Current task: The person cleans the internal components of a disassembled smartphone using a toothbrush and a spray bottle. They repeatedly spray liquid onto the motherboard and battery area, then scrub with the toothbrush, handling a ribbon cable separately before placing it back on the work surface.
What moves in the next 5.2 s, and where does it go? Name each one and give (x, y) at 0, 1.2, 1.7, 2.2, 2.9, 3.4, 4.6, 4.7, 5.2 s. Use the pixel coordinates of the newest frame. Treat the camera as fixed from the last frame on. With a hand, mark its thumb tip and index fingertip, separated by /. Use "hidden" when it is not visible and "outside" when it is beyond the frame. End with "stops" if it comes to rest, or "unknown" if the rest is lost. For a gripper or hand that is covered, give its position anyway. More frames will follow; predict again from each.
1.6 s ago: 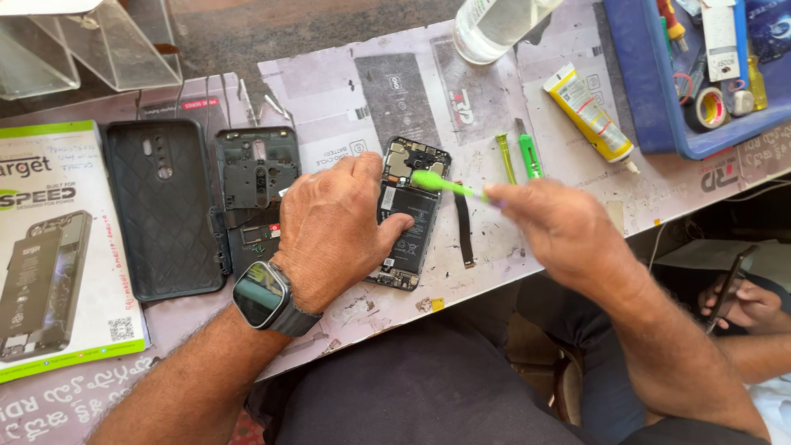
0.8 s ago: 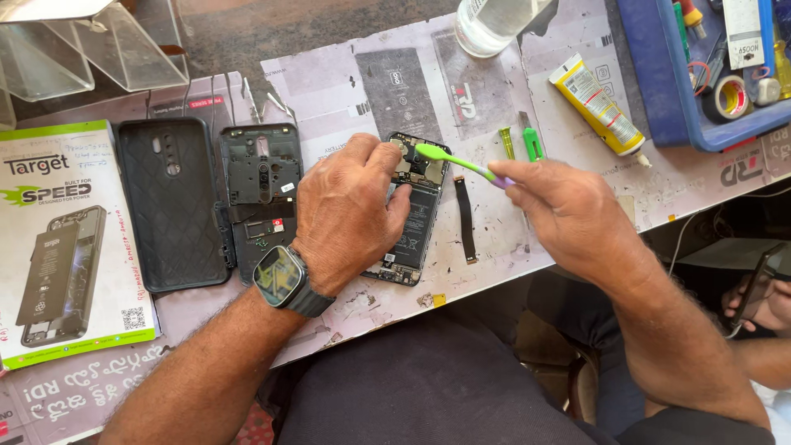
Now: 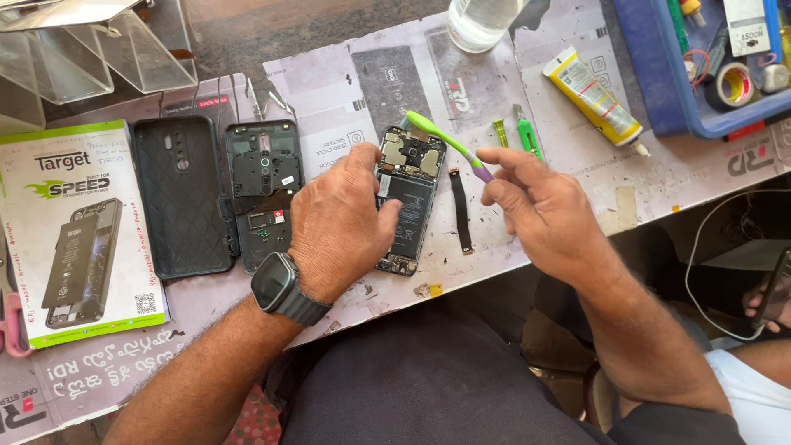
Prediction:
green and purple toothbrush: (471, 158) (370, 105) (374, 99) (377, 100) (401, 98) (473, 163) (456, 162) (456, 154) (453, 141)
left hand: (394, 204)/(374, 161) (402, 223)/(363, 192) (405, 213)/(371, 177) (411, 185)/(384, 173) (395, 180)/(387, 173) (389, 182)/(384, 174) (383, 180)/(385, 168) (383, 180)/(385, 168) (394, 192)/(382, 173)
right hand: (492, 188)/(482, 153) (396, 161)/(381, 117) (389, 154)/(375, 121) (397, 147)/(381, 114) (426, 144)/(412, 109) (497, 168)/(489, 146) (477, 162)/(473, 149) (481, 152)/(478, 141) (481, 133)/(473, 134)

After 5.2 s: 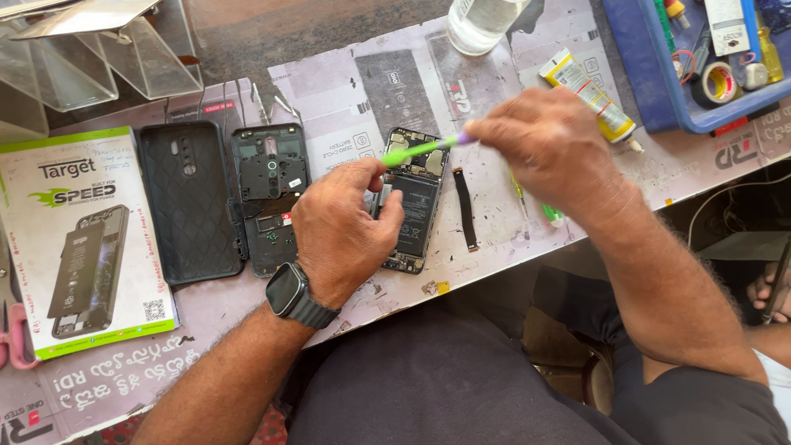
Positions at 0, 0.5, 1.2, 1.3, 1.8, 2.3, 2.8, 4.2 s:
green and purple toothbrush: (450, 141) (465, 142) (471, 164) (481, 149) (474, 169) (467, 146) (474, 183) (479, 138)
left hand: (394, 193)/(381, 174) (400, 201)/(379, 175) (400, 195)/(380, 148) (401, 193)/(385, 148) (408, 192)/(379, 145) (401, 206)/(365, 157) (398, 177)/(380, 140) (403, 198)/(382, 172)
right hand: (477, 133)/(469, 134) (495, 143)/(488, 135) (501, 169)/(494, 156) (504, 160)/(501, 145) (497, 179)/(489, 166) (491, 173)/(487, 147) (502, 203)/(494, 180) (502, 154)/(495, 138)

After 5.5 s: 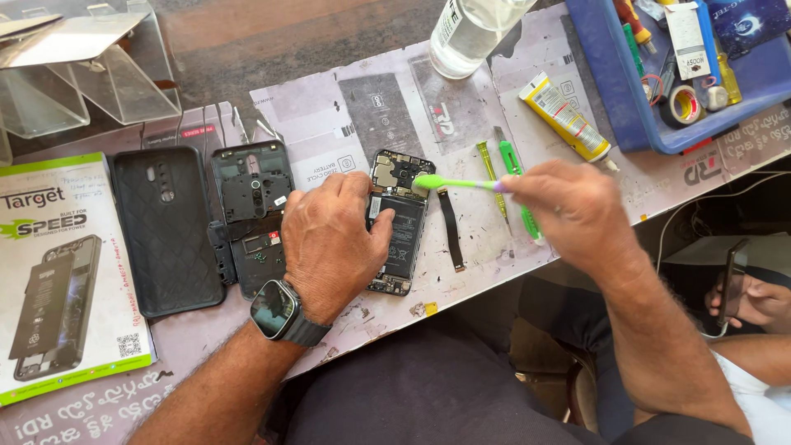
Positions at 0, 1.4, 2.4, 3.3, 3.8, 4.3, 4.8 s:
green and purple toothbrush: (487, 185) (468, 199) (502, 208) (483, 273) (482, 269) (473, 268) (491, 248)
left hand: (389, 213)/(368, 194) (387, 214)/(366, 193) (388, 216)/(363, 199) (369, 289)/(376, 270) (375, 290)/(379, 261) (371, 282)/(381, 260) (356, 288)/(378, 265)
right hand: (513, 197)/(504, 183) (497, 209)/(486, 195) (528, 219)/(519, 209) (498, 283)/(489, 268) (499, 281)/(488, 266) (496, 281)/(486, 267) (511, 262)/(503, 247)

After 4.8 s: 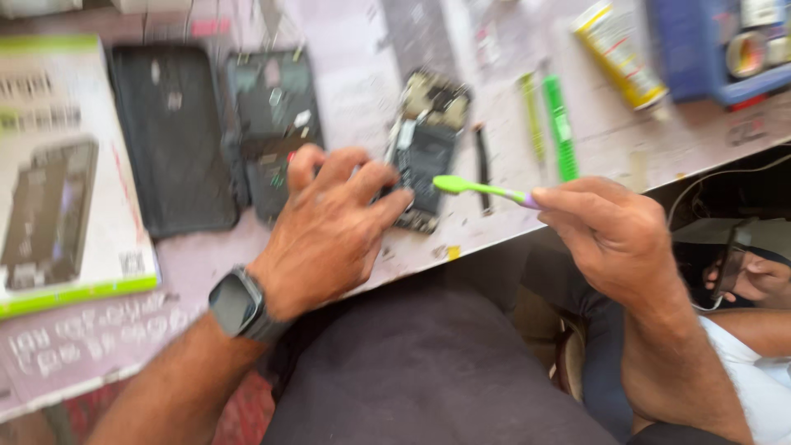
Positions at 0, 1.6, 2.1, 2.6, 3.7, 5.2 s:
green and purple toothbrush: (519, 197) hidden hidden hidden (619, 72) (619, 72)
clear plastic spray bottle: hidden (535, 93) (500, 72) (532, 109) (514, 301) (494, 273)
left hand: (378, 223)/(404, 199) (437, 208)/(403, 51) (487, 144)/(446, 37) (511, 200)/(463, 30) (487, 372)/(490, 279) (419, 336)/(410, 312)
right hand: (544, 210)/(541, 192) (531, 163)/outside unknown

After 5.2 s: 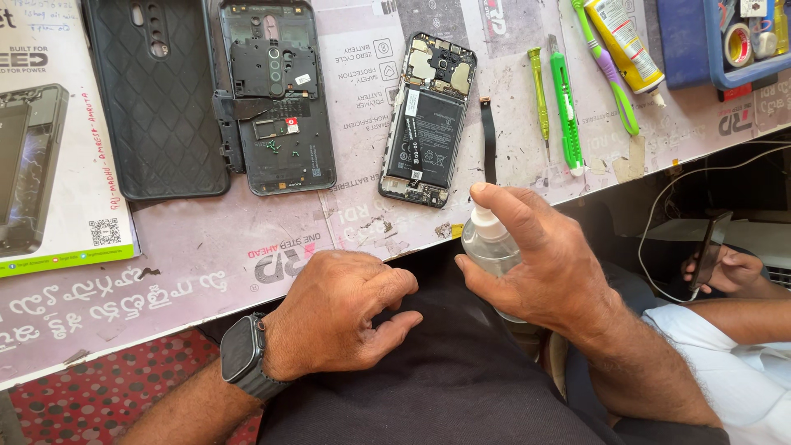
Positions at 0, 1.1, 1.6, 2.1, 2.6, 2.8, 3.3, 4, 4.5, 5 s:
green and purple toothbrush: (603, 59) (603, 59) (578, 85) (492, 243) (489, 237) (487, 230) (484, 224) (497, 224) (494, 226) (469, 221)
clear plastic spray bottle: (494, 253) outside stops
left hand: (413, 324)/(404, 298) (390, 318)/(394, 280) (386, 181)/(394, 160) (402, 194)/(407, 162) (402, 214)/(404, 166) (398, 218)/(403, 168) (391, 229)/(402, 171) (381, 228)/(401, 172) stops
right hand: (465, 263)/(480, 185) outside (590, 116)/(603, 116) (524, 259)/(517, 234) (525, 249)/(515, 227) (523, 244)/(514, 222) (524, 235)/(514, 216) (526, 232)/(518, 215) (521, 237)/(514, 219) (502, 228)/(492, 213)

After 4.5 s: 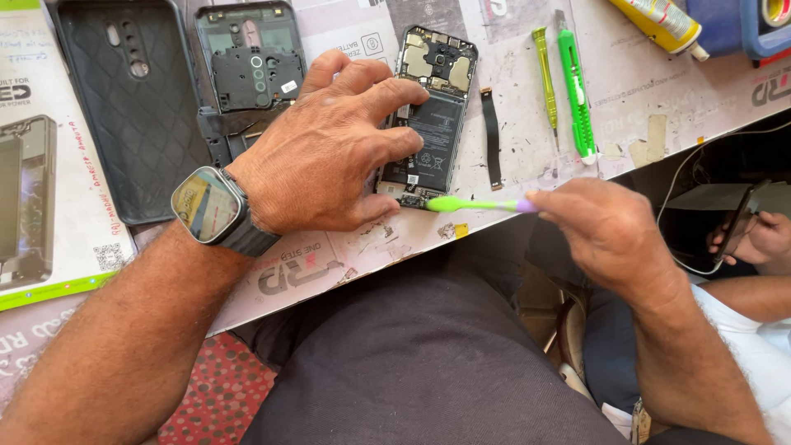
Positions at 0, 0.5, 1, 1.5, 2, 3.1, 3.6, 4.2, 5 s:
green and purple toothbrush: (512, 205) (484, 201) (494, 204) (492, 207) (504, 205) (515, 60) (526, 62) (614, 134) (569, 171)
black ribbon cable: (492, 138) (492, 138) (492, 138) (492, 138) (492, 138) (492, 138) (492, 138) (492, 138) (538, 187)
left hand: (387, 213)/(412, 154) (386, 212)/(414, 153) (386, 214)/(414, 153) (386, 217)/(414, 153) (384, 218)/(412, 152) (381, 209)/(412, 143) (381, 206)/(411, 140) (470, 235)/(484, 153) (508, 261)/(518, 244)
right hand: (542, 215)/(534, 197) (520, 206)/(509, 191) (530, 212)/(518, 197) (533, 213)/(524, 195) (542, 214)/(532, 195) (547, 84)/(539, 61) (545, 90)/(541, 66) (602, 174)/(602, 151) (534, 210)/(535, 203)

